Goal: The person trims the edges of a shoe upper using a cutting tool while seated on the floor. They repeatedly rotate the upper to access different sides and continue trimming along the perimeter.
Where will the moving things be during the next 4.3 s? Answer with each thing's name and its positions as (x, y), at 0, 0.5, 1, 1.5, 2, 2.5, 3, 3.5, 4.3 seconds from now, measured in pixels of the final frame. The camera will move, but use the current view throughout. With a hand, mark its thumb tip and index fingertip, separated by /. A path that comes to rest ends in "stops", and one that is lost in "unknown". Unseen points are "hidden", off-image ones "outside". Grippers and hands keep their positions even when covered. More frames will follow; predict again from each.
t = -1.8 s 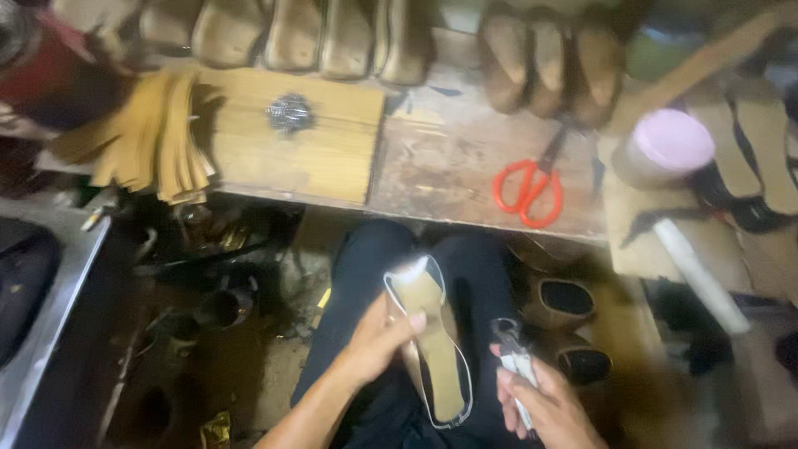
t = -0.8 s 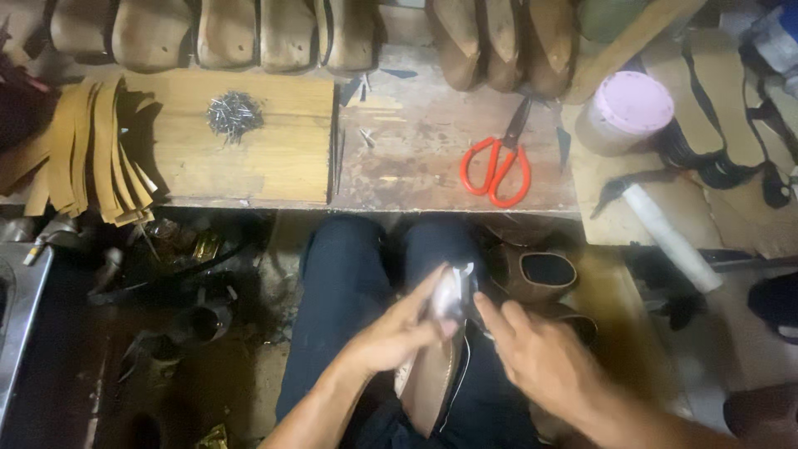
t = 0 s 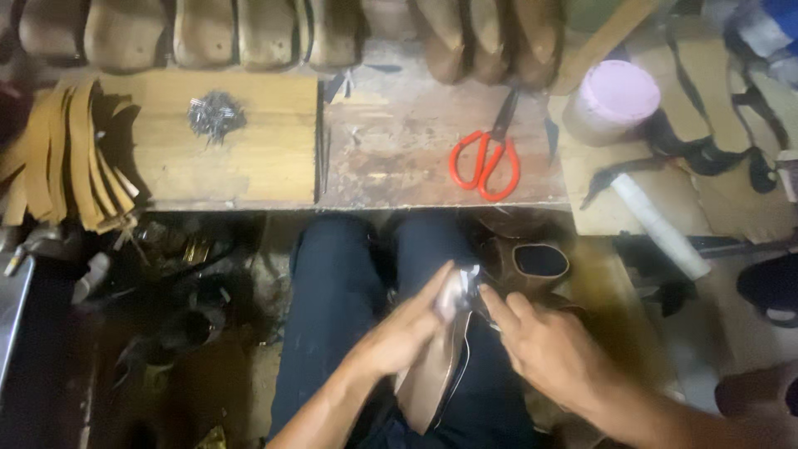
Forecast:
brown shoe upper on a last: (433, 349) (445, 358) (431, 354) (435, 356) (444, 366) (444, 363) (442, 367) (442, 367) (458, 366)
pincers with white-wrapped handles: (484, 309) (507, 328) (475, 326) (488, 322) (504, 324) (499, 332) (491, 341) (494, 342) (516, 352)
left hand: (448, 313)/(449, 262) (465, 309)/(456, 273) (445, 293)/(443, 266) (455, 301)/(450, 266) (462, 305)/(457, 275) (464, 314)/(456, 278) (463, 310)/(459, 279) (465, 309)/(462, 277) (470, 345)/(463, 294)
right hand: (506, 340)/(484, 285) (508, 343)/(493, 306) (473, 338)/(474, 292) (496, 341)/(488, 290) (505, 342)/(496, 298) (499, 346)/(489, 308) (489, 352)/(488, 310) (494, 358)/(495, 322) (515, 373)/(502, 337)

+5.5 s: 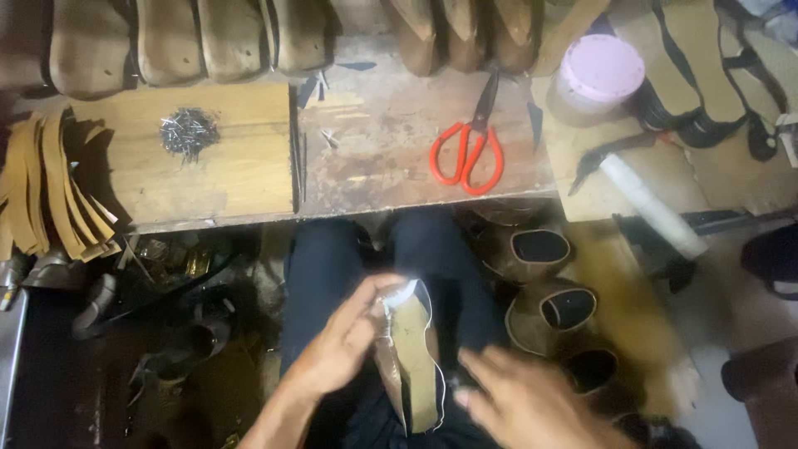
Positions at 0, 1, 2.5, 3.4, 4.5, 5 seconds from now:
brown shoe upper on a last: (410, 355) (413, 334) (406, 326) stops
pincers with white-wrapped handles: (461, 392) (476, 374) stops
hammer with white-wrapped handle: (642, 197) (449, 274) (434, 284) (450, 276) (472, 311) (456, 278)
left hand: (378, 311)/(402, 282) (409, 277)/(415, 259) (356, 241)/(409, 246) (350, 234)/(413, 239) (346, 229)/(414, 234) (354, 229)/(416, 235)
right hand: (463, 390)/(467, 340) (451, 290)/(459, 252) (438, 301)/(437, 266) (451, 304)/(449, 284) (446, 311)/(444, 286) (459, 305)/(464, 289)

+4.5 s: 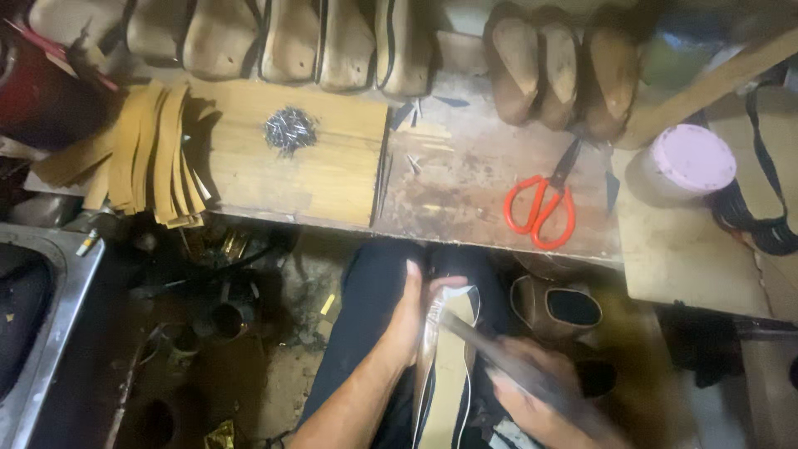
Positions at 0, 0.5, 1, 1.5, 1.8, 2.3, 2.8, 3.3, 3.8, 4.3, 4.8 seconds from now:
brown shoe upper on a last: (446, 368) (447, 369) (447, 369) (451, 384) (439, 386) (455, 403) (477, 420) (479, 417) (462, 407) (430, 366) (419, 355)
pincers with white-wrapped handles: (509, 435) (509, 435) (509, 435) (509, 435) (494, 442) outside (536, 443) (539, 442) (519, 420) (476, 256) (398, 175)
hammer with white-wrapped handle: (517, 372) (502, 331) (535, 316) (678, 257) (686, 276) stops
left hand: (410, 260)/(470, 278) (417, 261)/(471, 280) (421, 266)/(467, 280) (471, 314)/(458, 304) (443, 316)/(447, 300) (461, 399)/(460, 304) (479, 425)/(484, 337) (487, 424)/(484, 332) (464, 412)/(479, 326) (436, 340)/(431, 279) (423, 327)/(415, 275)
right hand: (494, 366)/(496, 340) (505, 362)/(511, 346) (527, 346)/(544, 316) (660, 294)/(676, 264) outside/(485, 404) outside/(556, 400) outside/(510, 438) outside (524, 441)/(508, 410) (495, 266)/(480, 243) (409, 196)/(404, 182)

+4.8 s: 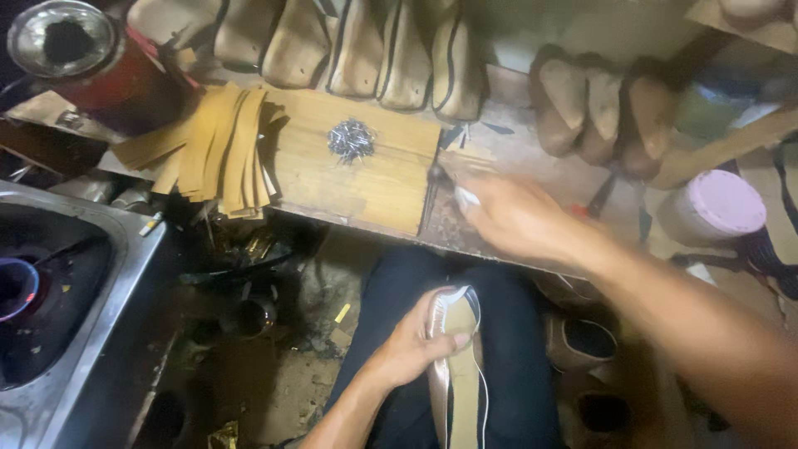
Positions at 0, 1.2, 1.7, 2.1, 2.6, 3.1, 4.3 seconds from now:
brown shoe upper on a last: (459, 368) (506, 419) (512, 379) (473, 341) (480, 359) (512, 388) (504, 388)
pincers with white-wrapped handles: (461, 193) (568, 401) (566, 388) (502, 353) (494, 376) (570, 419) (558, 411)
left hand: (466, 340)/(456, 290) (519, 421)/(508, 347) (531, 391)/(508, 324) (456, 333)/(457, 281) (482, 337)/(487, 316) (522, 404)/(514, 342) (509, 397)/(503, 343)
right hand: (468, 213)/(462, 200) (571, 424)/(556, 391) (569, 413)/(564, 359) (513, 371)/(505, 316) (501, 394)/(511, 341) outside/(556, 417) (578, 446)/(539, 382)

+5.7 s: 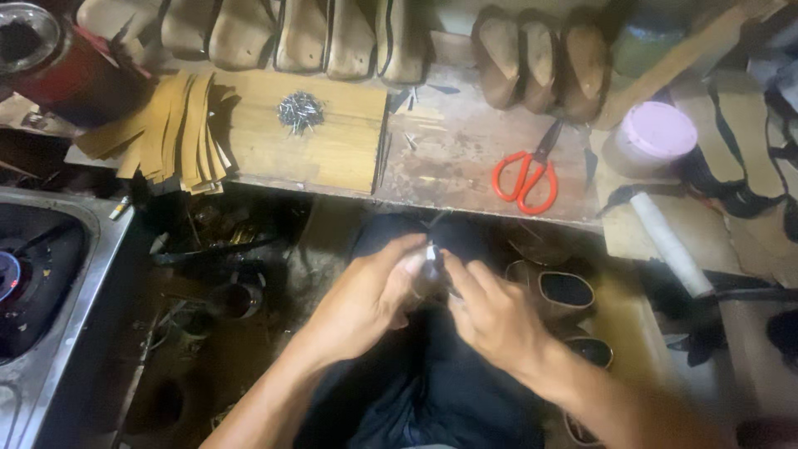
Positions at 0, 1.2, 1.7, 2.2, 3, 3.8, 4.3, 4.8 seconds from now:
brown shoe upper on a last: (421, 274) (412, 287) (427, 294) (421, 296) (424, 306) (424, 307) (424, 312) (423, 313)
pincers with white-wrapped handles: (449, 286) (436, 312) (461, 310) (454, 322) (453, 343) (439, 353) (441, 378) (443, 391)
left hand: (417, 269)/(424, 242) (403, 278)/(409, 252) (420, 299)/(427, 252) (408, 297)/(413, 262) (411, 315)/(415, 276) (411, 320)/(415, 289) (415, 347)/(418, 304) (414, 359)/(419, 311)
right hand: (453, 298)/(445, 249) (440, 321)/(434, 273) (476, 329)/(454, 276) (464, 345)/(441, 285) (463, 370)/(445, 309) (440, 369)/(441, 316) (444, 401)/(445, 341) (441, 418)/(436, 357)

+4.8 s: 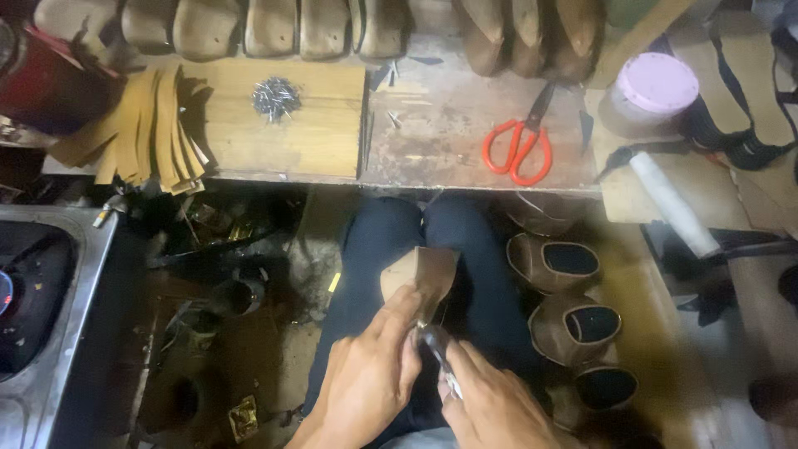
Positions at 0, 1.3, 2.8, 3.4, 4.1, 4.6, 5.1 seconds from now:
brown shoe upper on a last: (419, 292) (416, 297) (400, 333) (435, 309) stops
pincers with white-wrapped handles: (445, 368) (432, 361) (451, 392) hidden hidden hidden hidden
hammer with white-wrapped handle: (666, 197) (666, 197) (666, 197) (693, 246) (515, 291) (591, 290) (575, 276)
left hand: (412, 338)/(415, 289) (397, 340)/(395, 312) (395, 278)/(388, 264) (457, 234)/(457, 233) (451, 240)/(452, 239) (445, 230)/(452, 235) (425, 209)/(451, 236)
right hand: (446, 394)/(437, 334) (431, 380)/(431, 379) (531, 288)/(541, 267) (704, 259)/(696, 224) (507, 306)/(516, 279) (514, 290)/(529, 253) (529, 289)/(526, 255)

